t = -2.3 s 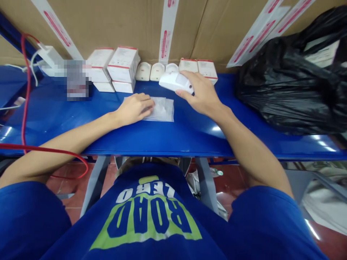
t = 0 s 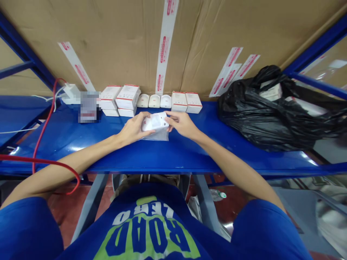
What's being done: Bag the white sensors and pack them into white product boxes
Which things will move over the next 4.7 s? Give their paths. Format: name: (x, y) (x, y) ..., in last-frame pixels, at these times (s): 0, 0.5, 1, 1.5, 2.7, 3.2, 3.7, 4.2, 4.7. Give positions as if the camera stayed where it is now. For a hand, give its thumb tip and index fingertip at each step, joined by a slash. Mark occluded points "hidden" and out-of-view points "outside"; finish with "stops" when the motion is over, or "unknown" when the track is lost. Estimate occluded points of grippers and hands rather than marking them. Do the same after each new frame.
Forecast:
white sensor: (156, 121) (153, 127) (153, 125) (152, 120) (161, 115) (176, 102) (178, 106) (173, 108) hidden
clear plastic bag: (152, 122) (151, 128) (152, 125) (157, 118) (161, 115) (174, 101) (177, 106) (173, 108) hidden
white product box with red trim: (128, 97) (128, 97) (128, 97) (128, 97) (130, 97) (149, 122) (148, 117) stops
left hand: (153, 131)/(149, 117) (156, 135)/(154, 120) (154, 133)/(153, 119) (152, 131)/(148, 110) (136, 110)/(137, 97) (142, 129)/(149, 113) (150, 129)/(149, 108) (151, 127)/(148, 107) (150, 128)/(146, 106)
right hand: (160, 118)/(157, 114) (156, 124)/(156, 124) (160, 122)/(163, 126) (169, 111)/(167, 113) (160, 118)/(163, 105) (176, 106)/(180, 91) (178, 111)/(180, 97) (170, 111)/(172, 100) (161, 121)/(159, 108)

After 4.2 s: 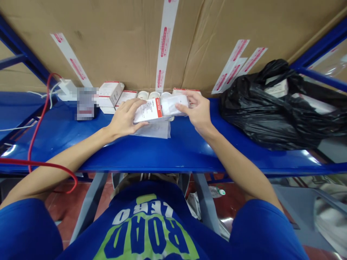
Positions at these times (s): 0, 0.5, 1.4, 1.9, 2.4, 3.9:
white sensor: (166, 95) (166, 95) (166, 95) (166, 95) (166, 95) (162, 111)
white product box with red trim: (147, 111) (147, 113) (147, 113) (154, 115) (166, 120) (197, 92)
left hand: (150, 125)/(147, 103) (150, 126)/(145, 103) (150, 126)/(144, 104) (155, 129)/(151, 108) (148, 128)/(149, 125) (152, 131)/(153, 130)
right hand: (171, 109)/(173, 97) (161, 119)/(159, 105) (174, 99)/(161, 105) (155, 117)/(157, 99) (164, 113)/(164, 100) (169, 115)/(161, 115)

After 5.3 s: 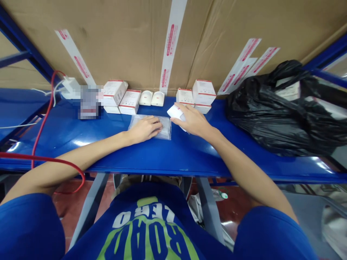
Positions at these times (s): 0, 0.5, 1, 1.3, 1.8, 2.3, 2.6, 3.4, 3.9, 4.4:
white sensor: (176, 112) (178, 112) (178, 116) (178, 116) (173, 122) (170, 124) (168, 125) (161, 123) stops
clear plastic bag: (158, 128) (153, 119) (155, 128) (156, 127) (156, 126) (155, 125) (158, 125) (157, 123) (158, 122) (163, 121)
left hand: (159, 130)/(159, 131) (152, 120)/(152, 123) (157, 127)/(155, 126) (155, 124)/(155, 127) (156, 121)/(156, 124) (163, 131)/(163, 119) (163, 135)/(164, 117) (163, 133)/(164, 116) (160, 128)/(163, 112) (160, 131)/(160, 112)
right hand: (170, 119)/(172, 105) (171, 121)/(172, 108) (171, 124)/(171, 114) (172, 124)/(172, 114) (168, 131)/(165, 119) (163, 133)/(160, 119) (163, 134)/(163, 121) (159, 124)/(159, 120) (160, 124)/(163, 124) (172, 113)/(175, 118)

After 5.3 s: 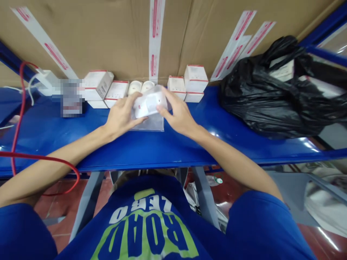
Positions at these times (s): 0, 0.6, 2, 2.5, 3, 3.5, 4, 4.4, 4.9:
white sensor: (150, 105) (157, 102) (165, 99) hidden hidden hidden hidden hidden hidden
clear plastic bag: (151, 103) (155, 101) (165, 99) hidden hidden hidden hidden hidden hidden
white product box with red trim: (98, 85) (97, 83) (135, 105) (139, 106) (138, 107) (145, 108) (158, 117) (167, 80) (175, 77)
left hand: (148, 119)/(141, 96) (107, 80)/(91, 70) (140, 118)/(139, 93) (145, 120)/(139, 93) (145, 123)/(139, 95) (149, 120)/(146, 96) (142, 122)/(143, 120) (143, 123)/(143, 120) (146, 123)/(145, 118)
right hand: (154, 108)/(154, 91) (157, 105)/(161, 90) (162, 105)/(164, 88) (151, 115)/(148, 113) (164, 97)/(154, 90) (151, 104)/(150, 93) (151, 129)/(147, 111) (160, 106)/(153, 91) (162, 92)/(158, 79)

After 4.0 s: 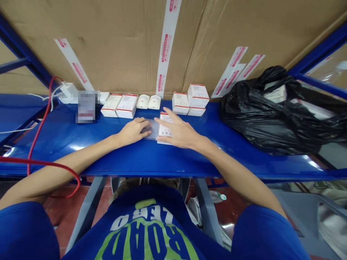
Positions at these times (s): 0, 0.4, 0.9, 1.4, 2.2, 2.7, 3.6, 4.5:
off-white sensor: (155, 103) (155, 103) (155, 103) (153, 109) (164, 115) (171, 120) (172, 122) (163, 128)
white product box with red trim: (165, 128) (174, 97) (181, 94) (183, 96) stops
left hand: (149, 132)/(150, 130) (149, 132)/(150, 130) (152, 132)/(151, 128) (149, 134)/(151, 128) (156, 132)/(155, 127) (151, 129)/(151, 131) (147, 127)/(149, 130) (158, 138)/(158, 118)
right hand: (158, 138)/(154, 121) (166, 117)/(160, 104) (168, 105)/(165, 94) (158, 110)/(149, 110) (162, 122)/(164, 111) (167, 122)/(169, 113) (168, 130)/(165, 117) (159, 137)/(156, 121)

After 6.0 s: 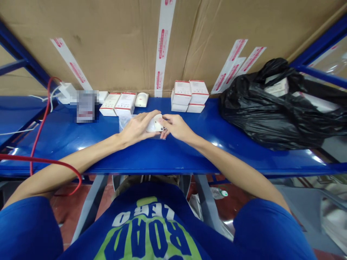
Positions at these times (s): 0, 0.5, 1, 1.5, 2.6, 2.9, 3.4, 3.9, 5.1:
off-white sensor: (155, 124) (154, 120) (153, 121) (154, 118) (157, 119) (158, 116) (158, 120) (166, 108) (169, 108)
clear plastic bag: (143, 125) (138, 124) (146, 123) (158, 115) (157, 119) (157, 116) (156, 120) (165, 108) (169, 108)
white product box with red trim: (110, 105) (110, 105) (110, 105) (110, 105) (110, 105) (114, 104) (110, 105) (131, 90) (142, 113)
left hand: (157, 132)/(159, 113) (151, 126)/(157, 110) (154, 128)/(156, 107) (155, 128)/(150, 105) (158, 131)/(154, 109) (127, 98)/(123, 90) (119, 103)/(113, 97) (130, 98)/(120, 77) (147, 125)/(145, 103)
right hand: (152, 119)/(158, 126) (150, 125)/(154, 126) (157, 117)/(161, 121) (169, 106)/(173, 111) (155, 122)/(157, 107) (159, 120)/(162, 107) (159, 123)/(161, 109) (164, 115)/(170, 101) (167, 114)/(170, 100)

